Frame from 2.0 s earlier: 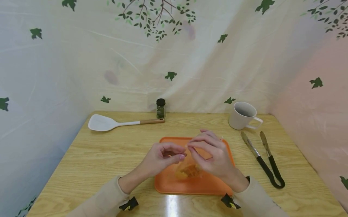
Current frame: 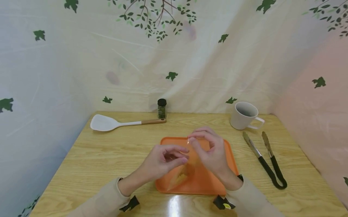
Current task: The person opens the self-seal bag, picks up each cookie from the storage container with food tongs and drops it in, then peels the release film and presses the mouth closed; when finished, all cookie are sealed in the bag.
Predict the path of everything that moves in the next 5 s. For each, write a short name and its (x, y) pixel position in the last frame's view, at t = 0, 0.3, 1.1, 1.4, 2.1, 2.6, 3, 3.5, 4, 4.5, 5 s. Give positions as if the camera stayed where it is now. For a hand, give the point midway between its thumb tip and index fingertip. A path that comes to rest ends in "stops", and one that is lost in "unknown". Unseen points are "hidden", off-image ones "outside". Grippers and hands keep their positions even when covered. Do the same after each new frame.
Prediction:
clear self-seal bag of cookies: (183, 167) (183, 167) (185, 160) (184, 160) (181, 159) (180, 159) stops
thin clear release film strip: (189, 143) (189, 144) (201, 137) (204, 136) (251, 117) (247, 131) (242, 143) (240, 151) (241, 156) (242, 158) hidden
left hand: (188, 157) (188, 160) (180, 157) (176, 157) (170, 156) (168, 155) (168, 153) (169, 153) (171, 152) stops
right hand: (189, 139) (192, 135) (209, 120) (218, 113) (257, 100) (247, 118) (240, 135) (238, 139) (237, 144) (236, 143) (236, 140)

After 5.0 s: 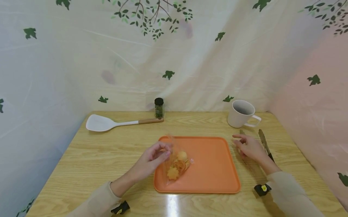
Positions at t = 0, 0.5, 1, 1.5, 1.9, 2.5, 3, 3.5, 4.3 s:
clear self-seal bag of cookies: (176, 159) (178, 157) (181, 159) (182, 159) (182, 160) (184, 161) (185, 166) (183, 163) (184, 162)
left hand: (170, 153) (172, 153) (176, 153) (177, 152) (173, 150) (171, 147) (174, 150) (171, 140) (166, 138)
right hand: (233, 138) (198, 139) (192, 137) (194, 141) (196, 141) (202, 143) (203, 148) (200, 142) (203, 145)

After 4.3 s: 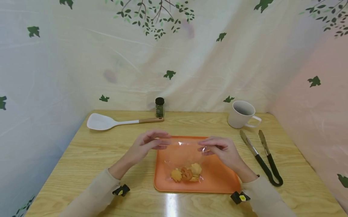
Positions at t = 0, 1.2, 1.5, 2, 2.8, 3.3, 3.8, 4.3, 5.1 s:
left hand: (166, 137) (176, 144) (177, 145) (177, 146) (171, 143) (168, 143) (173, 151) (174, 163) (175, 164)
right hand: (203, 145) (206, 142) (187, 143) (183, 148) (199, 146) (202, 144) (203, 145) (197, 162) (193, 164)

